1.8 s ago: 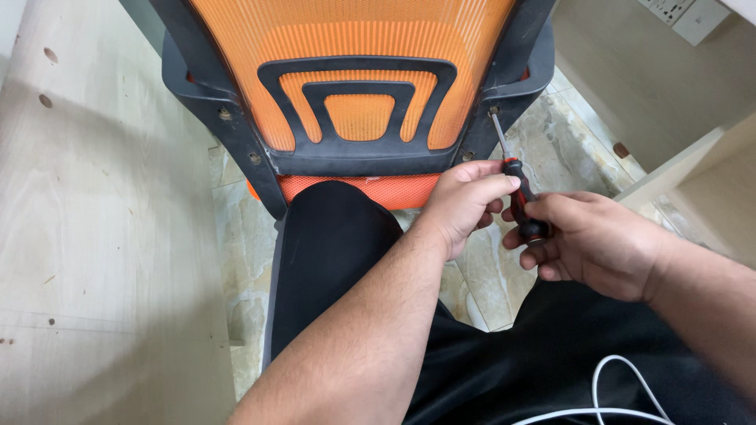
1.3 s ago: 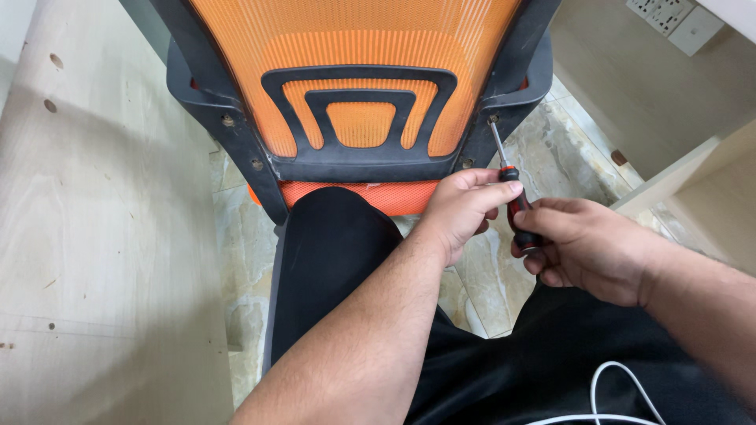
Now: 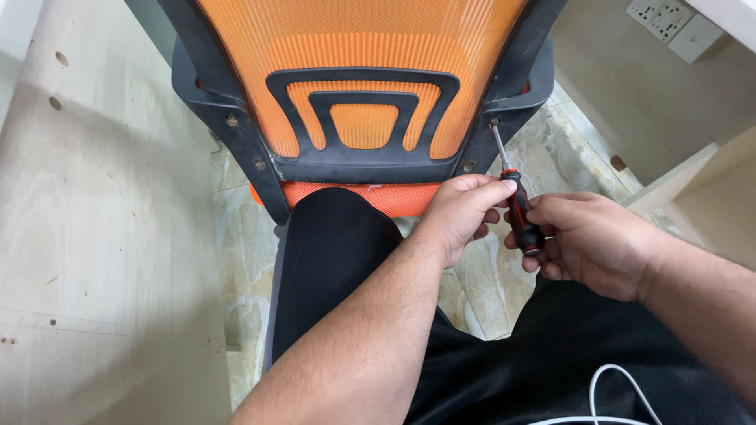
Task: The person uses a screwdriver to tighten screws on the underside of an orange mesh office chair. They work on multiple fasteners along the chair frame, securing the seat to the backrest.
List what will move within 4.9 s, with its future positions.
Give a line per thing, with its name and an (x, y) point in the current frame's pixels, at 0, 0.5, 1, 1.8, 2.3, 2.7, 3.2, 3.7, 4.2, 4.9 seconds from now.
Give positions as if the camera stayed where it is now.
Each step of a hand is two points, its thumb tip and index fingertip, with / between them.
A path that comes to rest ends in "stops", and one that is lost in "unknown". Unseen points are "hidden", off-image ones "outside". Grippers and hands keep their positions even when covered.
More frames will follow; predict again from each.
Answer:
right hand: (527, 204)/(508, 220) (529, 206)/(509, 225) (525, 205)/(514, 218) (528, 204)/(513, 217) (530, 200)/(518, 216) (531, 200)/(517, 215) (531, 199)/(516, 217) (520, 205)/(524, 215) (515, 207)/(517, 224) (534, 210)/(513, 222)

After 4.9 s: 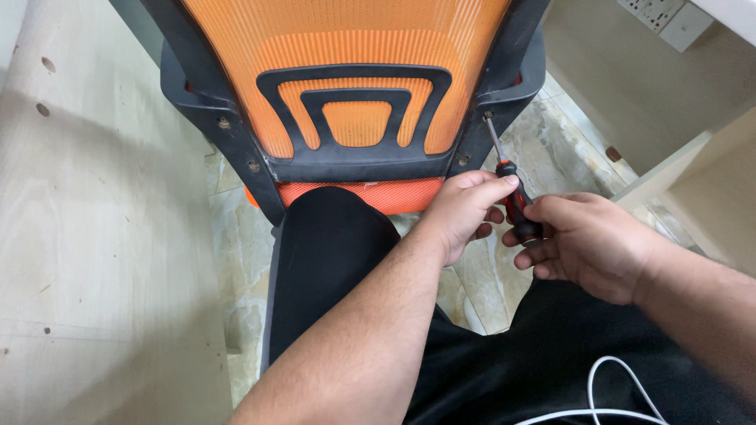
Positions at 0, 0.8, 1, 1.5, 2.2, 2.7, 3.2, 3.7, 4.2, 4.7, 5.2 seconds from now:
right hand: (528, 206)/(507, 219) (521, 208)/(504, 226) (518, 208)/(507, 224) (518, 215)/(511, 225) (524, 217)/(502, 229) (521, 213)/(503, 221) (513, 211)/(506, 222) (514, 210)/(510, 217) (516, 210)/(512, 220) (515, 213)/(507, 222) (525, 212)/(493, 226)

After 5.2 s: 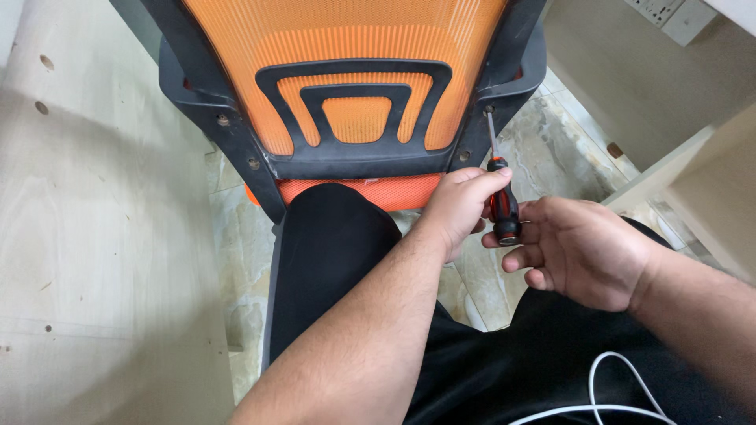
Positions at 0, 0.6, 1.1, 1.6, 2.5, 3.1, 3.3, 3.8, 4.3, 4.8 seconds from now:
red and black screwdriver: (501, 183) (508, 181) (510, 179) (508, 178) (515, 178) (516, 179) (522, 178) (528, 174) (519, 177) (505, 135)
left hand: (509, 169)/(506, 191) (512, 170)/(508, 196) (517, 169)/(510, 194) (512, 166)/(510, 191) (520, 167)/(518, 188) (517, 172)/(520, 189) (528, 174)/(525, 191) (525, 173)/(523, 183) (502, 180)/(497, 181) (405, 190)/(399, 189)
right hand: (527, 209)/(494, 223) (522, 205)/(514, 217) (515, 207)/(507, 217) (524, 203)/(509, 221) (525, 198)/(515, 209) (531, 197)/(506, 207) (524, 203)/(522, 204) (536, 185)/(521, 196) (516, 189)/(511, 195) (497, 150)/(500, 151)

